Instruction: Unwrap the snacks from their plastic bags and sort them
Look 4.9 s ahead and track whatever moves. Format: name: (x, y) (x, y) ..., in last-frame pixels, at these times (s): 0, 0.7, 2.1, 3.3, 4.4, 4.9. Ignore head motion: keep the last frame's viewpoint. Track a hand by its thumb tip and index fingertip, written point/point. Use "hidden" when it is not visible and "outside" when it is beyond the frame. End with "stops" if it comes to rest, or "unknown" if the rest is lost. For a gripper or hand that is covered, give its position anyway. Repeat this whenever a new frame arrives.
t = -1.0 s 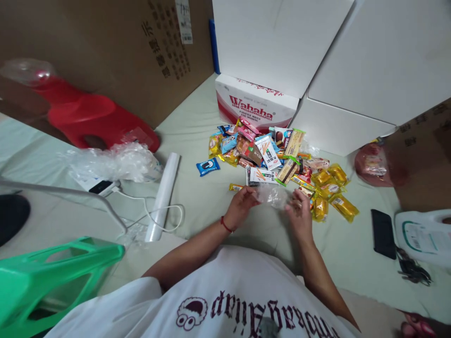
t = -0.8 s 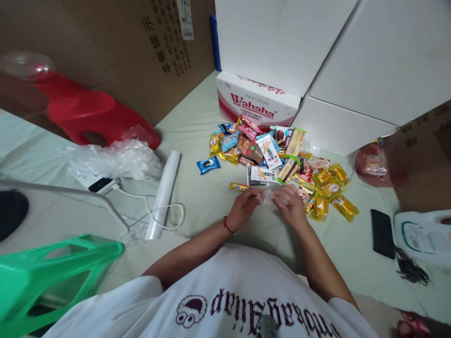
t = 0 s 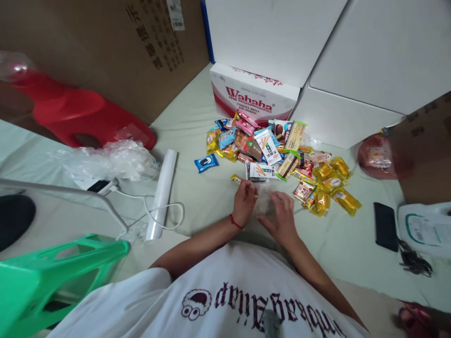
clear plastic film: (264, 199) (274, 198) (274, 218) (264, 227) (267, 224) (263, 203)
green-edged cracker packs: (291, 152) (291, 152) hidden (277, 207) (269, 213) (269, 213)
left hand: (254, 183)/(252, 189) (258, 194)/(254, 201) (264, 220)/(271, 217) (251, 212)/(259, 201) (240, 219)/(238, 224) (241, 175)/(243, 172)
right hand: (264, 213)/(268, 199) (287, 196)/(286, 175) unknown

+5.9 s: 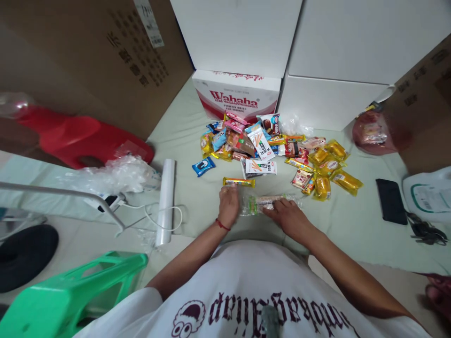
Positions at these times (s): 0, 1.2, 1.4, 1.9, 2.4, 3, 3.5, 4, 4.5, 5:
clear plastic film: (262, 204) (276, 199) (275, 204) (267, 202) (258, 201) (287, 208) (426, 111) (396, 126) (373, 137) (373, 137)
green-edged cracker packs: (265, 204) (275, 200) (275, 204) (266, 198) (259, 201) (287, 208) (424, 114) (397, 126) (373, 137) (373, 137)
clear plastic film: hidden hidden hidden hidden hidden hidden hidden hidden (305, 127) (254, 195)
left hand: (230, 183)/(241, 187) (264, 202)/(270, 202) (267, 205)/(271, 200) (264, 205)/(270, 201) (257, 200)/(253, 198) (293, 223)/(288, 215) (255, 201)/(257, 195) (224, 216)/(225, 218) (216, 223)/(219, 224) (254, 192)/(254, 197)
right hand: (277, 216)/(262, 209) (277, 218)/(264, 211) (289, 202)/(284, 190) (270, 200)/(269, 204) (266, 200)/(264, 203) (296, 205)/(291, 211) (413, 139)/(428, 128) unknown

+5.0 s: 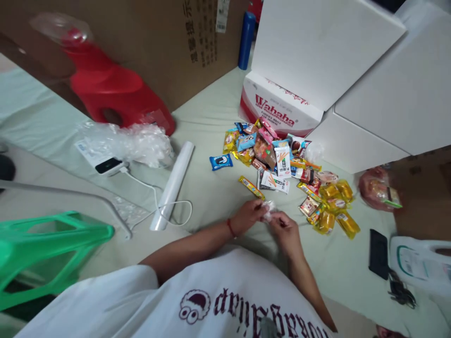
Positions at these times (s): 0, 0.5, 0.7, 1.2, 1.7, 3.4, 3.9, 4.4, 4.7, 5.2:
clear plastic film: (268, 210) (273, 214) (264, 213) (270, 207) (271, 211) (279, 208) (272, 207) (276, 219) (277, 226) (299, 251)
left hand: (273, 209)/(267, 212) (264, 204)/(258, 210) (265, 200)/(258, 209) (270, 213)/(265, 214) unknown
right hand: (269, 219)/(268, 221) (295, 212)/(296, 210) (269, 226)/(269, 218) (275, 216)/(275, 220) (282, 215)/(283, 219) (310, 214)/(304, 213) (316, 206)/(312, 206) (304, 230)/(304, 232) (286, 239)/(294, 212) (315, 218)/(314, 218)

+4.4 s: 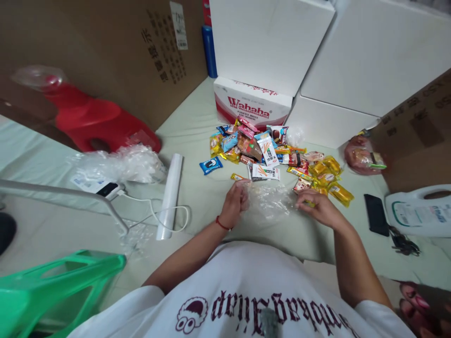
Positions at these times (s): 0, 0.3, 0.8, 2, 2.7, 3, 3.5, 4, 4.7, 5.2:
clear plastic film: (270, 202) (271, 207) (296, 225) (285, 221) (281, 214) (279, 218) (271, 216) (273, 219) (270, 199) (274, 202)
white snack packets: (268, 151) (268, 151) (268, 151) (268, 151) (275, 159) (273, 167) (268, 209) (275, 208) stops
left hand: (241, 183)/(251, 183) (247, 186)/(256, 182) (260, 207)/(267, 209) (265, 212)/(269, 200) (265, 212)/(269, 200) (263, 210)/(267, 197) (254, 200)/(259, 188) (240, 245)/(245, 239) (239, 182)/(241, 180) (263, 215)/(271, 206)
right hand: (297, 206)/(299, 208) (282, 216)/(285, 191) (303, 191)/(304, 192) (293, 197)/(287, 193) (272, 168)/(282, 163) (277, 174)/(280, 166) (280, 220)/(271, 200) (296, 249)/(292, 246) (296, 188)/(295, 187) unknown

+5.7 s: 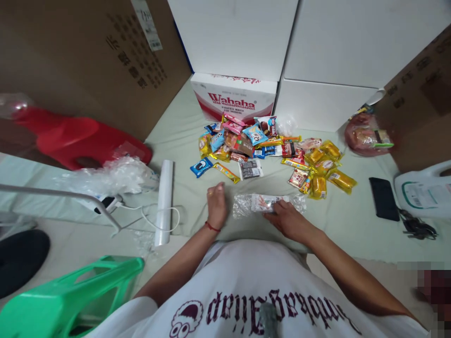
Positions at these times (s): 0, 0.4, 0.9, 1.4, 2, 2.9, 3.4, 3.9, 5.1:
clear plastic film: (266, 204) (274, 203) (278, 204) (260, 198) (246, 187) (254, 198) (291, 192) (379, 133) (373, 139)
white snack packets: (269, 203) (269, 203) (273, 203) (261, 198) (251, 188) (256, 199) (291, 193) (378, 134) (373, 139)
clear plastic film: (286, 125) (286, 125) (286, 125) (286, 125) (286, 125) (286, 125) (286, 125) (286, 125) (264, 174)
left hand: (233, 192)/(235, 186) (251, 204)/(250, 207) (265, 202)/(266, 203) (265, 200)/(255, 190) (259, 212)/(260, 209) (258, 196)/(259, 190) (267, 197)/(267, 193) (218, 213)/(218, 208) (212, 215)/(217, 219)
right hand: (271, 219)/(264, 216) (271, 221)/(270, 220) (296, 203)/(298, 200) (273, 202)/(271, 205) (263, 197)/(258, 190) (264, 208)/(265, 190) (294, 193)/(293, 188) (387, 120)/(375, 131) unknown

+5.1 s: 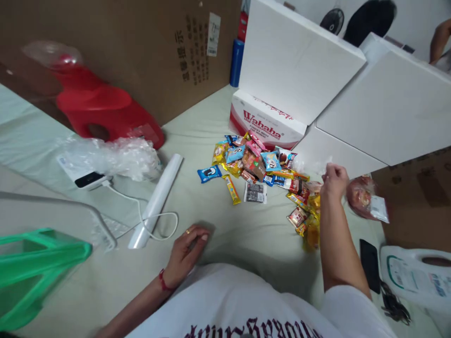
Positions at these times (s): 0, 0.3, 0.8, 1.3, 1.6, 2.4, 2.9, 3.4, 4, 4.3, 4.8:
clear plastic film: (271, 205) (260, 221) (266, 227) (267, 219) (266, 227) (285, 225) (281, 226) (273, 217) (267, 212) (267, 205) (266, 227)
left hand: (210, 235)/(212, 240) (257, 216)/(256, 224) (256, 218)/(251, 220) (252, 208)/(247, 210) (250, 209)/(245, 210) (257, 215)/(250, 217) (265, 217)/(258, 216) (249, 196)/(240, 198) (247, 233)/(243, 230) (254, 216)/(249, 206) (253, 197)/(249, 200)

